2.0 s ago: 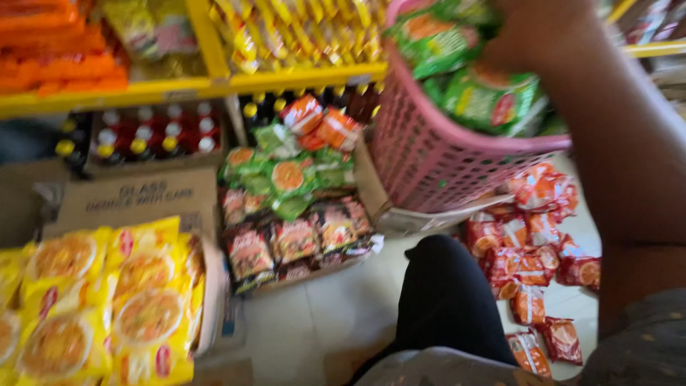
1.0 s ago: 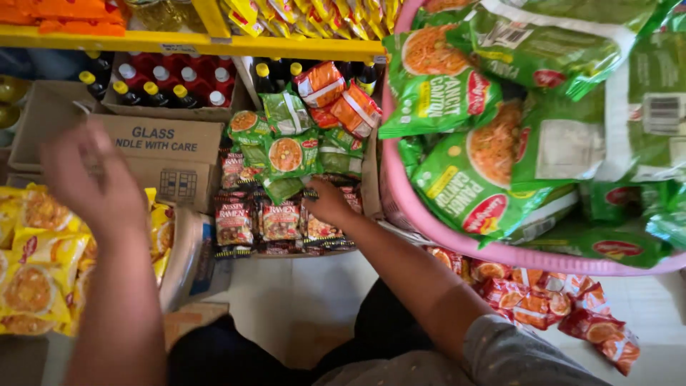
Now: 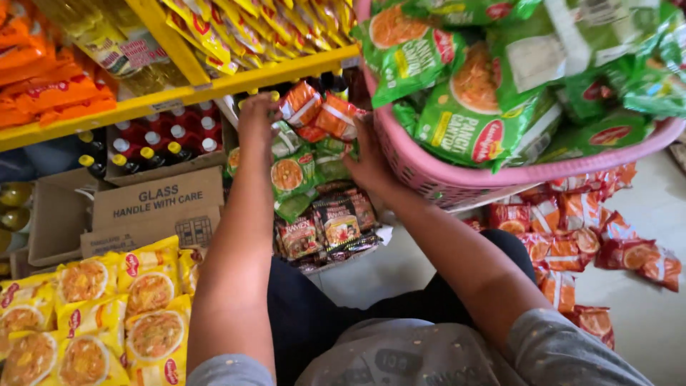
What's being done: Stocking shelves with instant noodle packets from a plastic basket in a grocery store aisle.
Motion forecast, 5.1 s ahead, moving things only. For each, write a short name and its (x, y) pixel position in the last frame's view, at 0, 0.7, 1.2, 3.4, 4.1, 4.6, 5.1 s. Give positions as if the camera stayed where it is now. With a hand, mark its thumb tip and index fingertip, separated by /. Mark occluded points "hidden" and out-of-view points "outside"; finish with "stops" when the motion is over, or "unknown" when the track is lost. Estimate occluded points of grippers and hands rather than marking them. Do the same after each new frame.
green noodle packet: (289, 174) (286, 177) (303, 163) hidden hidden hidden hidden
green noodle packet: (234, 161) (234, 161) (234, 161) hidden (257, 161) (308, 187) (377, 276)
left hand: (259, 102)/(263, 100) (276, 162)/(274, 151) (278, 151)/(274, 141) (310, 117)/(301, 111) (295, 169)/(265, 149) (281, 170)/(295, 170) (309, 176)/(290, 150)
right hand: (343, 159)/(357, 122) (303, 194)/(307, 180) (311, 195)/(314, 192) unknown

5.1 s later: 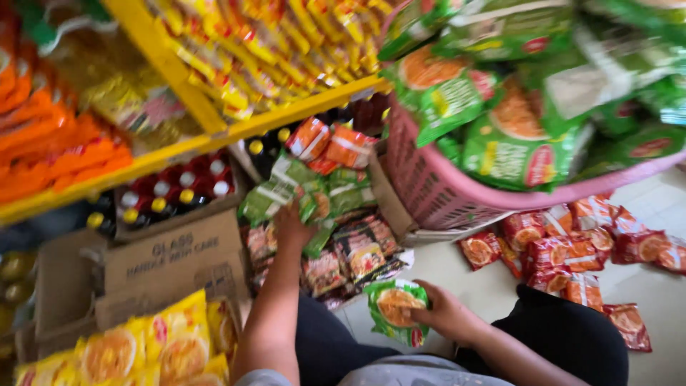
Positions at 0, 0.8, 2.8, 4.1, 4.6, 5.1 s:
green noodle packet: (398, 310) outside hidden hidden hidden hidden
bunch of green noodle packets: (317, 204) (317, 204) (338, 208) (459, 275) (475, 301) (471, 290)
green noodle bundle with tape band: (350, 191) (350, 191) (350, 191) (350, 191) (370, 178) (373, 182)
left hand: (315, 219)/(293, 197) outside (331, 203)/(322, 212) (393, 225)/(394, 222) (358, 171)/(333, 182) (350, 182)/(340, 182)
right hand: (406, 311)/(408, 283) outside (583, 293)/(586, 250) (472, 258)/(469, 237) (488, 283)/(487, 256) (481, 284)/(484, 255)

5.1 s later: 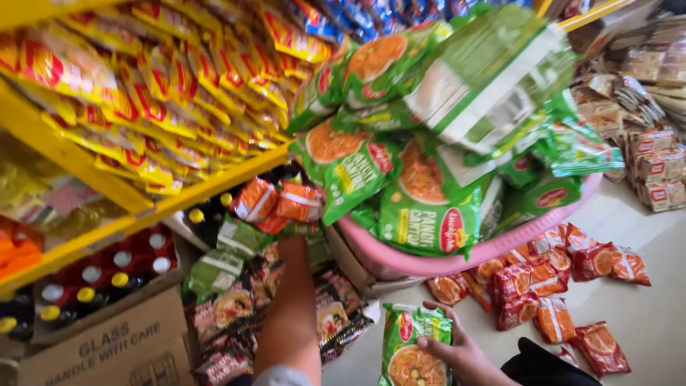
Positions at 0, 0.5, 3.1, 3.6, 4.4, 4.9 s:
bunch of green noodle packets: (416, 347) (415, 350) hidden hidden outside outside
green noodle bundle with tape band: (311, 242) (325, 291) hidden hidden hidden hidden
green pancit canton pack: (242, 238) (242, 238) (242, 238) (231, 244) (296, 316) (312, 320)
left hand: (295, 237)/(286, 238) (310, 301)/(302, 286) (295, 286)/(294, 281) (263, 245)/(260, 244) (271, 271)/(273, 272) (296, 284)/(292, 285)

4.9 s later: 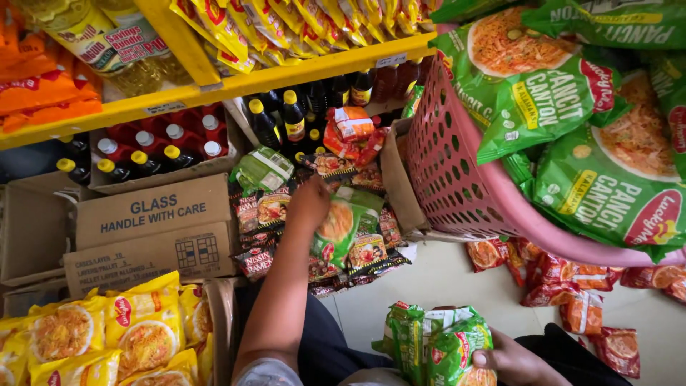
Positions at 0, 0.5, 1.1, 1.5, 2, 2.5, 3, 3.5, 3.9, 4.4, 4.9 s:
bunch of green noodle packets: (439, 345) (430, 343) (431, 340) (428, 341) (422, 343) (433, 358) (449, 368) (472, 377) (490, 373) (528, 366) hidden
green pancit canton pack: (337, 227) (343, 223) (347, 214) (347, 214) (347, 214) (347, 214) (347, 214) (347, 214) (347, 214) (347, 214) hidden
green noodle multipack with white tape: (263, 170) (263, 170) (257, 162) (256, 161) (293, 175) (369, 206) (364, 195) (317, 178) (347, 192) (358, 187) (313, 179)
left hand: (327, 189)/(323, 189) (345, 235)/(335, 212) (262, 150)/(243, 158) (259, 160)/(240, 177) (287, 173)/(279, 168) (368, 199)/(346, 183) (346, 184)/(339, 184) (281, 169)/(294, 169) (328, 187)/(323, 185) (334, 185)/(332, 180) (291, 194)/(262, 177)
right hand: (477, 357)/(440, 322) (473, 354)/(444, 318) (477, 349)/(455, 322) (481, 359)/(454, 329) (473, 363)/(445, 327) (467, 366)/(423, 320) (455, 356)/(416, 317) (450, 352)/(411, 315) (451, 358)/(407, 313) (445, 348)/(399, 307) (425, 363)/(382, 331)

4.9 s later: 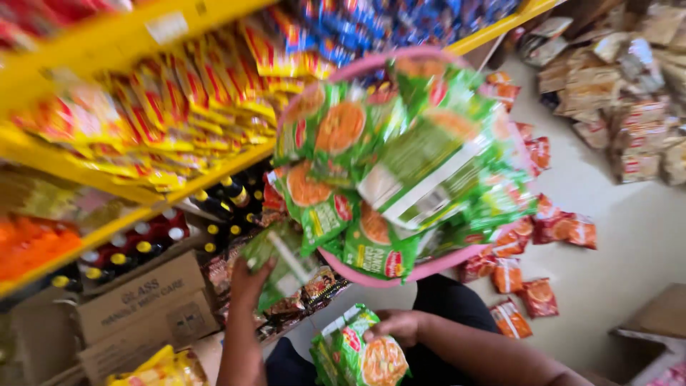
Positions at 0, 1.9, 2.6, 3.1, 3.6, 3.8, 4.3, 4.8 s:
bunch of green noodle packets: (360, 350) outside outside outside outside stops
green noodle multipack with white tape: (279, 263) hidden hidden hidden hidden outside (474, 69) (379, 120)
right hand: (369, 336)/(350, 325) outside outside outside outside outside (575, 19)/outside outside

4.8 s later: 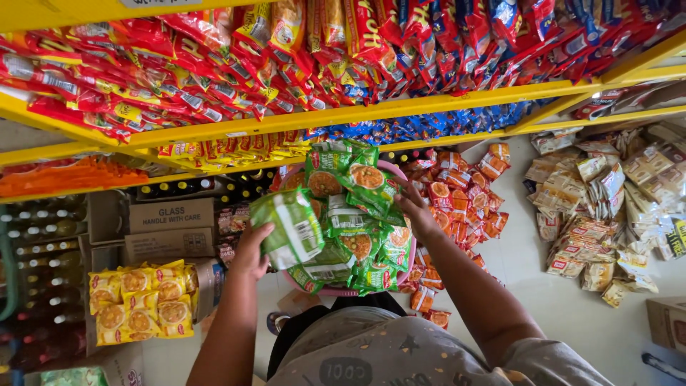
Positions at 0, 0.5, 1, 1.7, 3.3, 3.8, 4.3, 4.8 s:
green noodle multipack with white tape: (287, 227) (263, 250) (256, 258) (249, 268) (273, 265) (246, 321) (295, 324) (331, 288)
left hand: (273, 228)/(272, 213) (245, 252)/(241, 234) (237, 264)/(232, 243) (227, 275)/(222, 253) unknown
right hand: (396, 197)/(394, 178) (387, 191)/(392, 174) (384, 199)/(394, 177) (341, 214)/(348, 183) (288, 254)/(277, 237) (265, 313)/(256, 296) (317, 322)/(305, 298) (348, 327)/(380, 277)

